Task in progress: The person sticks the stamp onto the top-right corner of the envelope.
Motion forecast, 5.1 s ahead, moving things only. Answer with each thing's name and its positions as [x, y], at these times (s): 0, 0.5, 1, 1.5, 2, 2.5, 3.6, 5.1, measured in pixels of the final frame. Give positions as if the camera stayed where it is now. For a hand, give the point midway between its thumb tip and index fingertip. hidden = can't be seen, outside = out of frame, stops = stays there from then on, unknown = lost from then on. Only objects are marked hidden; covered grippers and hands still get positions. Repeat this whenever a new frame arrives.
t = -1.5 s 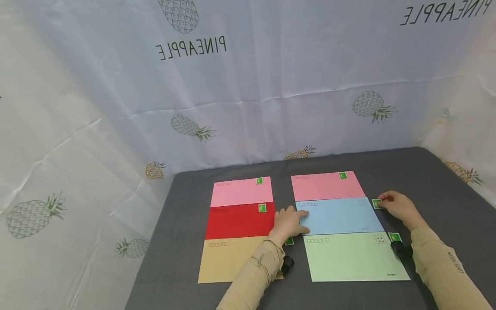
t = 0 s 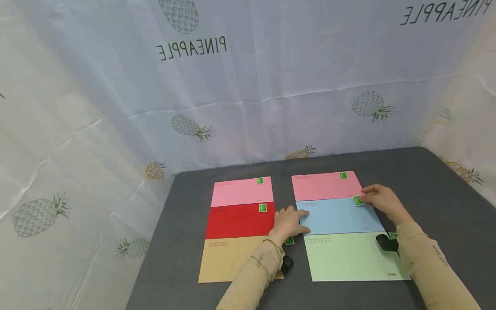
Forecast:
left hand: [310, 225] [310, 225] [310, 224] [310, 225] [310, 224] [310, 224] [310, 223] [278, 224]
right hand: [364, 196] [361, 199] [362, 200] [362, 200] [362, 202] [360, 204] [361, 204] [322, 208]

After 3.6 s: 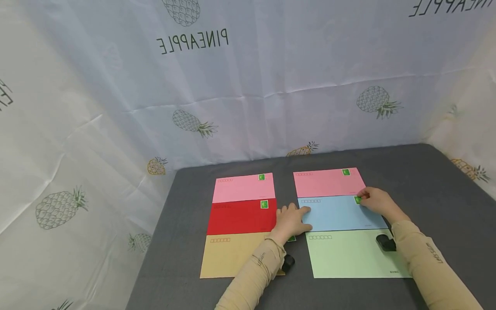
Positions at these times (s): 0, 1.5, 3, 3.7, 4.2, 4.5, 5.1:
left hand: [312, 220] [280, 222] [234, 256] [225, 260] stops
right hand: [364, 202] [325, 206] [293, 235] [294, 238] [296, 239] [295, 239] [290, 238]

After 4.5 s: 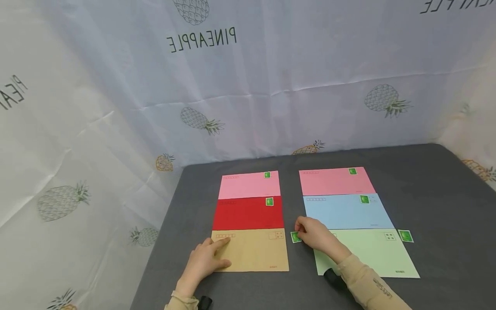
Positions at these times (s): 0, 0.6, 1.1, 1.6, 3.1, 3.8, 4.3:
green postage stamp: [296, 237] [291, 236] [275, 233] stops
left hand: [229, 255] [229, 255] [229, 254] [229, 254] [229, 254] [249, 241] [287, 238]
right hand: [300, 236] [295, 236] [279, 232] [274, 232] [274, 235] [284, 230] [317, 222]

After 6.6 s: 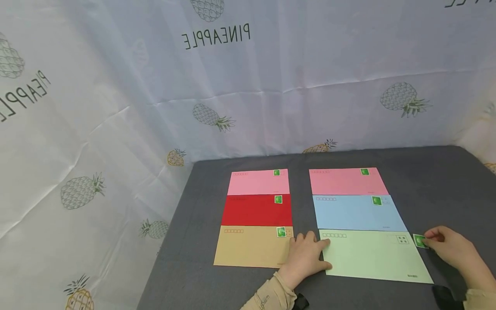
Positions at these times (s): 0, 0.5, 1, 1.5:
green postage stamp: [421, 241] [404, 234] [393, 237] hidden
right hand: [434, 241] [412, 230] [403, 234] unknown

